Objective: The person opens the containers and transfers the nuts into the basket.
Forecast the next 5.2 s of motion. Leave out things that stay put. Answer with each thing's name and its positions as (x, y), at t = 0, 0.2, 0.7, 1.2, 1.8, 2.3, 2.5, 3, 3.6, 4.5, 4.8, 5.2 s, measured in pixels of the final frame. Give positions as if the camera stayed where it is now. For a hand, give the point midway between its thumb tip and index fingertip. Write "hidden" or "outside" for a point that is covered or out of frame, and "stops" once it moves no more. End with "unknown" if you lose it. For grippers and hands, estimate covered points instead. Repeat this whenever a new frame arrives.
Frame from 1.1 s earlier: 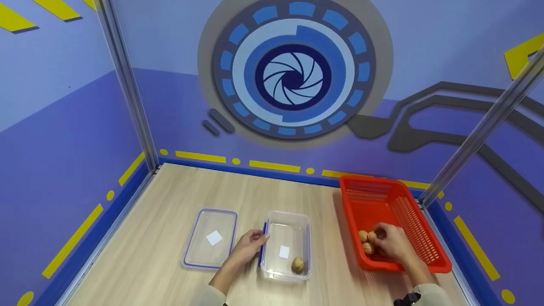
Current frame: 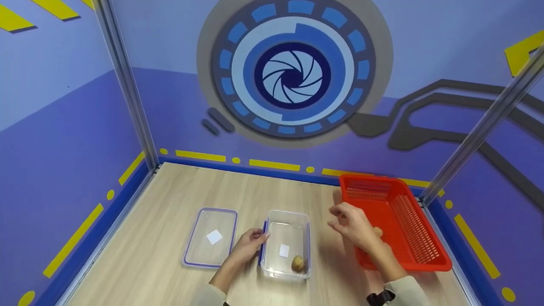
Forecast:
walnut: (298, 263) (298, 263) (298, 263) hidden hidden (294, 254) (293, 251) (314, 227) (355, 211) (369, 229) (367, 233) (367, 239)
right hand: (331, 221) (315, 226) (296, 248) (294, 262) (297, 266) (293, 259) (292, 253) (313, 227) (355, 210) (371, 227) (368, 229) (367, 233)

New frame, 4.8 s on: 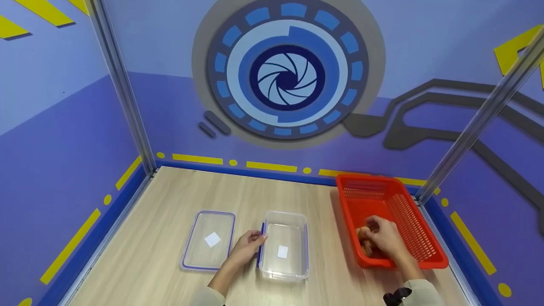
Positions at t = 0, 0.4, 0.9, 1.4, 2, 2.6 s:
right hand: (366, 229) (364, 232) (352, 221) (318, 228) (309, 243) (309, 245)

